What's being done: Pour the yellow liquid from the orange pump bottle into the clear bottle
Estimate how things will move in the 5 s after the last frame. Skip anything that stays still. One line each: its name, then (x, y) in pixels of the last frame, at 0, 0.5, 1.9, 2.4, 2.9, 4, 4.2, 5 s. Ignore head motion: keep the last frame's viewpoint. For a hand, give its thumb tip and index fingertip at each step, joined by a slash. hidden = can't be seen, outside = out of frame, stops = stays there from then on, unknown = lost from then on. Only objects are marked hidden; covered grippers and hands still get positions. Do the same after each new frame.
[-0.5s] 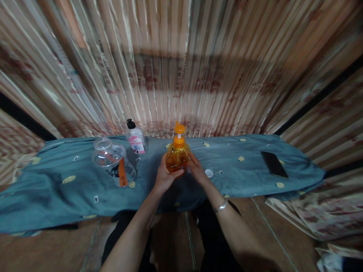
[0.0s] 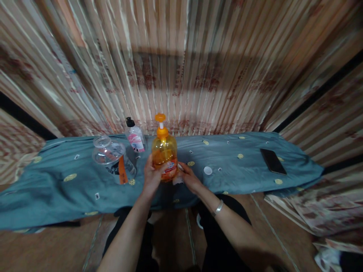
orange pump bottle: (164, 153) (152, 153) (213, 132) (222, 132) (221, 135) (218, 137) stops
white tissue: (178, 178) hidden (179, 172) (179, 172) (179, 172) (157, 183) (175, 159) (167, 165)
left hand: (163, 157)/(161, 152) (151, 155)/(149, 152) (212, 141)/(208, 137) (219, 139)/(214, 135) (207, 158)/(203, 152) (154, 178)/(152, 172) (150, 179)/(148, 172) (122, 184)/(123, 181)

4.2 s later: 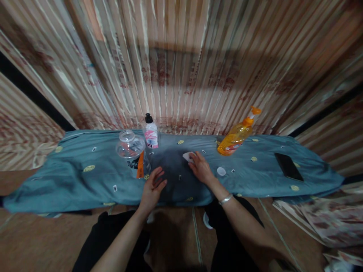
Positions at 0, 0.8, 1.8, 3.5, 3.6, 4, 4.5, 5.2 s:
white tissue: (188, 157) (184, 162) (187, 174) (196, 175) stops
pink-labelled bottle with black pump: (151, 134) (151, 134) (151, 134) (174, 163) (176, 162) (181, 161) (184, 161) (185, 154)
left hand: (164, 175)/(161, 168) (139, 178)/(139, 175) (141, 165)/(130, 155) (180, 181)/(168, 159) (183, 175)/(173, 160) (183, 167)/(179, 161) (186, 169)/(184, 166) (185, 164)/(182, 162)
right hand: (188, 165)/(184, 157) (192, 167)/(183, 163) (184, 162)/(185, 150) (169, 171)/(173, 153) (173, 169)/(176, 148) (174, 147)/(177, 142) (174, 148)/(172, 146) (190, 141)/(189, 136)

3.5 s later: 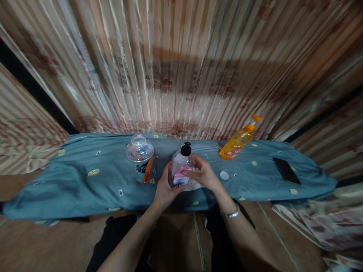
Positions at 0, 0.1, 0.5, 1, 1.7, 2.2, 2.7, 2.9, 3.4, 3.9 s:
pink-labelled bottle with black pump: (181, 167) (183, 166) (188, 165) (192, 165) (192, 158) (189, 160) (191, 161) (192, 163) (192, 165) (191, 170)
left hand: (186, 185)/(173, 163) (188, 179)/(178, 164) (188, 171)/(184, 165) (191, 173)/(189, 170) (189, 167)/(186, 166) (186, 168)/(183, 163) (188, 171)/(184, 166) (189, 173)/(185, 167) (189, 174)/(185, 166) (187, 178)/(182, 169)
right hand: (178, 174)/(180, 157) (182, 172)/(183, 152) (183, 150)/(185, 147) (184, 152)/(181, 150) (198, 145)/(196, 140) (191, 149)/(190, 138) (189, 152)/(192, 139) (193, 151)/(194, 143) (195, 155)/(196, 144) (203, 162)/(195, 149)

